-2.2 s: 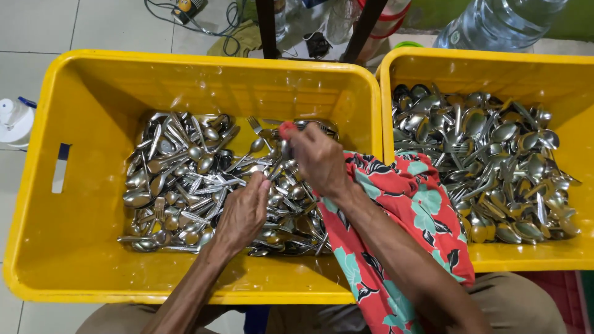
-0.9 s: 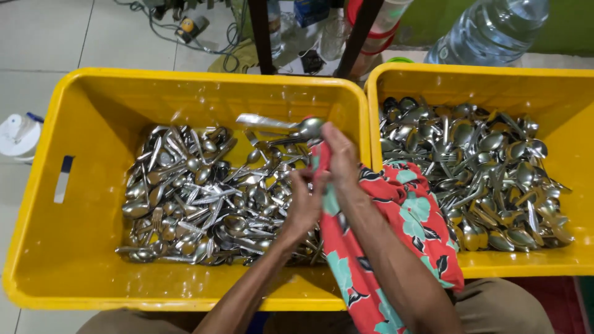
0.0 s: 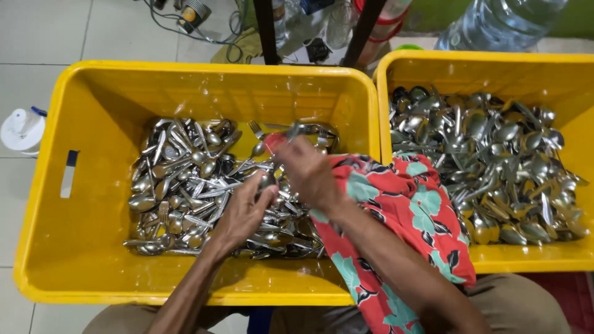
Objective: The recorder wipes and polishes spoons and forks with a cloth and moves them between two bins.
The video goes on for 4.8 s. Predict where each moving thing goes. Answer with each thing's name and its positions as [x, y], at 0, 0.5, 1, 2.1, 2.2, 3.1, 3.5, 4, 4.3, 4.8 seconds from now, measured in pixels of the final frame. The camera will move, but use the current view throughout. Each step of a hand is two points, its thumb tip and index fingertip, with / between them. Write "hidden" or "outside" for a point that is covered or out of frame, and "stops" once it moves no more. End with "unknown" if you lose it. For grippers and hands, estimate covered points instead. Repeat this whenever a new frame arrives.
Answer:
red floral cloth: [401, 223] [406, 224] [401, 220] [382, 223] [384, 225] [383, 224] [389, 226] [398, 224] [398, 222] [392, 221]
steel spoon: [280, 156] [279, 155] [265, 153] [265, 187] [254, 179] [251, 144] [235, 160] [274, 170] [265, 169] [271, 173]
left hand: [274, 188]/[272, 195] [267, 182]/[262, 184] [256, 180]/[268, 181] [253, 169]/[254, 172] [240, 160]/[243, 170] [256, 162]/[263, 155] [236, 171]/[243, 167] [266, 183]/[275, 194] [257, 181]/[269, 187] [268, 187]/[275, 190]
right hand: [278, 164]/[271, 151] [321, 126]/[321, 114] [269, 182]/[259, 162] [263, 186]/[269, 194] [262, 186]/[282, 197] [273, 175]/[276, 182] [281, 170]/[284, 170] [277, 167]/[281, 164] [304, 137]/[304, 135] [280, 166]/[271, 160]

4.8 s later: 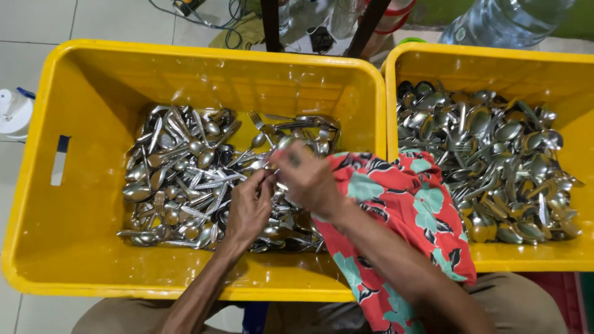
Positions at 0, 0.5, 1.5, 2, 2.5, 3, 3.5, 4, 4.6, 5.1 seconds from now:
red floral cloth: [399, 218] [402, 218] [402, 220] [401, 220] [396, 219] [393, 221] [390, 222] [388, 221] [358, 228] [359, 219]
steel spoon: [275, 165] [270, 161] [300, 149] [295, 158] [275, 175] [275, 168] [249, 158] [204, 149] [249, 162] [251, 157]
left hand: [271, 180]/[278, 183] [266, 175]/[274, 176] [304, 203]/[306, 193] [268, 165]/[267, 165] [247, 148]/[255, 158] [259, 149]/[264, 156] [232, 137]/[240, 147] [200, 139]/[223, 139] [260, 167]/[264, 176] [278, 167]/[264, 158]
right hand: [285, 159]/[276, 152] [302, 135]/[304, 128] [305, 138]/[305, 138] [293, 150]/[293, 142] [294, 152]/[296, 149] [280, 158]/[276, 169] [271, 175]/[282, 190] [277, 182]/[266, 163] [300, 162]/[305, 170] [328, 133]/[325, 119]

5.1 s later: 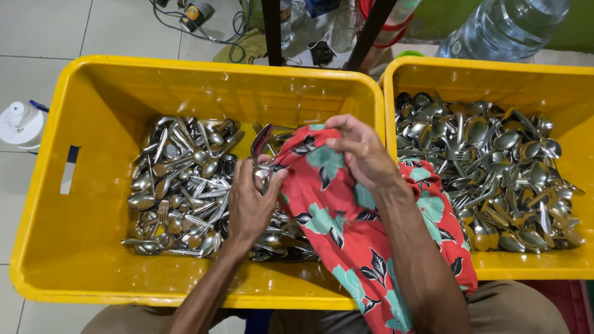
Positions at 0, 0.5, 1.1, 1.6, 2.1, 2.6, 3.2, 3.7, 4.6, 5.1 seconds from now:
red floral cloth: [362, 223] [366, 228] [383, 227] [406, 223] [407, 226] [406, 225] [391, 226] [380, 244] [515, 267] [441, 230]
steel spoon: [257, 162] [282, 181] [278, 163] [292, 167] [294, 167] [302, 131] hidden hidden hidden hidden
left hand: [283, 172]/[269, 163] [296, 188]/[295, 184] [273, 181]/[288, 168] [288, 183]/[300, 189] [278, 180]/[288, 183] [295, 155]/[305, 146] [337, 189]/[340, 185] [282, 216]/[287, 194] outside/[486, 289] [407, 289]/[397, 261]
right hand: [331, 139]/[329, 126] [331, 131]/[332, 121] [358, 130]/[348, 132] [296, 163]/[300, 158] [312, 144]/[317, 145] [299, 160]/[298, 159] [378, 118]/[362, 115] [489, 183]/[481, 179] outside/[582, 282] [368, 154]/[373, 140]

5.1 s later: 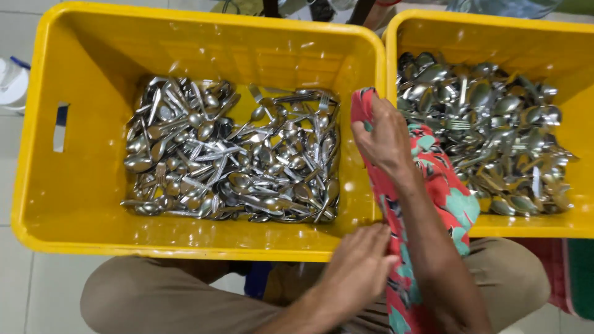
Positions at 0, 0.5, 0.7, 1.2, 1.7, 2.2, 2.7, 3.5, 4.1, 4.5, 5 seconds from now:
red floral cloth: [432, 199] [419, 175] [425, 175] [422, 179] [424, 182] [430, 185] [432, 178] [392, 178] stops
steel spoon: hidden hidden hidden [234, 117] [240, 133] [219, 119] [242, 123] [271, 135] [278, 136] stops
left hand: [394, 258]/[386, 230] [237, 171]/[231, 167] [238, 179]/[230, 164] [234, 123]/[236, 118] [231, 121]/[244, 128] [225, 139]/[227, 140] [229, 132]/[235, 145] [264, 141]/[272, 156] [270, 145]/[277, 160] [267, 146]/[275, 160] [267, 144]/[273, 158]
right hand: [361, 121]/[366, 106] [359, 87]/[358, 71] [358, 90]/[360, 71] [352, 97]/[356, 77] [350, 103]/[357, 80] [347, 95]/[352, 95] [352, 68]/[371, 51] [289, 121]/[285, 110] [297, 113]/[299, 110] [287, 126]/[290, 123] [295, 110]/[299, 106]

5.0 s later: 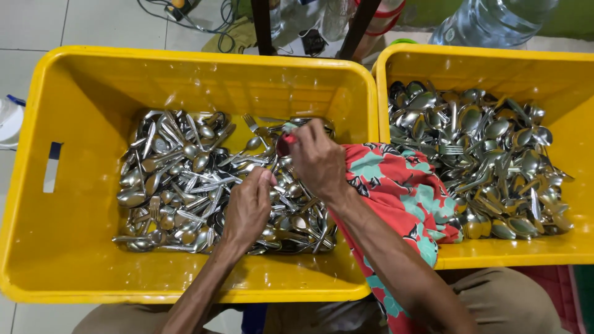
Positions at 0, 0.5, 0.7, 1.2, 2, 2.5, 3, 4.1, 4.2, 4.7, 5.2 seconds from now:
red floral cloth: [394, 204] [391, 200] [392, 206] [388, 199] [393, 197] [394, 204] [400, 197] [401, 195] [404, 195] [396, 205] [392, 204]
steel spoon: [278, 161] [275, 161] [271, 171] [277, 163] [276, 163] [273, 166] [286, 163] [297, 115] [322, 141] [264, 126] [272, 129]
left hand: [267, 172]/[273, 185] [266, 175]/[273, 186] [266, 178]/[272, 185] [260, 175]/[267, 193] [262, 182]/[266, 193] [263, 177]/[269, 192] [269, 180]/[271, 197] [322, 231]/[328, 211] [336, 233]/[345, 203] [242, 159]/[265, 169] [254, 171]/[268, 189]
right hand: [294, 139]/[298, 135] [299, 135]/[297, 121] [280, 163]/[272, 150] [308, 127]/[301, 125] [307, 126]/[304, 115] [288, 148]/[282, 142] [308, 138]/[294, 135] [311, 121]/[311, 111] [325, 111]/[328, 102] [275, 187]/[261, 163] [274, 171]/[265, 151]

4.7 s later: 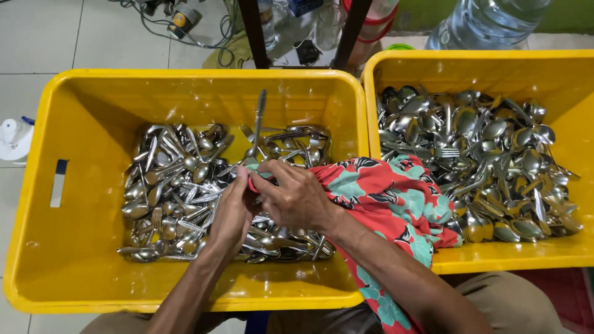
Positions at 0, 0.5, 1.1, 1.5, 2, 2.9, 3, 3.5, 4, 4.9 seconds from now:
red floral cloth: [388, 212] [384, 211] [391, 201] [392, 201] [387, 212] [387, 211] [390, 201] stops
steel spoon: [257, 137] [265, 140] [278, 162] [250, 172] [261, 161] [262, 175] [268, 171] [238, 152] hidden hidden
left hand: [237, 170]/[260, 179] [250, 181]/[264, 198] [254, 194]/[268, 203] [244, 180]/[254, 186] [264, 194]/[258, 191] [245, 200]/[254, 193] [255, 201]/[257, 197] [248, 159]/[253, 155] [300, 143]/[301, 137] [188, 166]/[184, 177]
right hand: [269, 197]/[253, 173] [267, 180]/[257, 161] [318, 125]/[313, 113] [317, 134]/[314, 123] [270, 181]/[262, 168] [273, 174]/[272, 168] [292, 143]/[289, 140] [295, 157]/[295, 151] [294, 170]/[295, 163] [293, 163]/[299, 161]

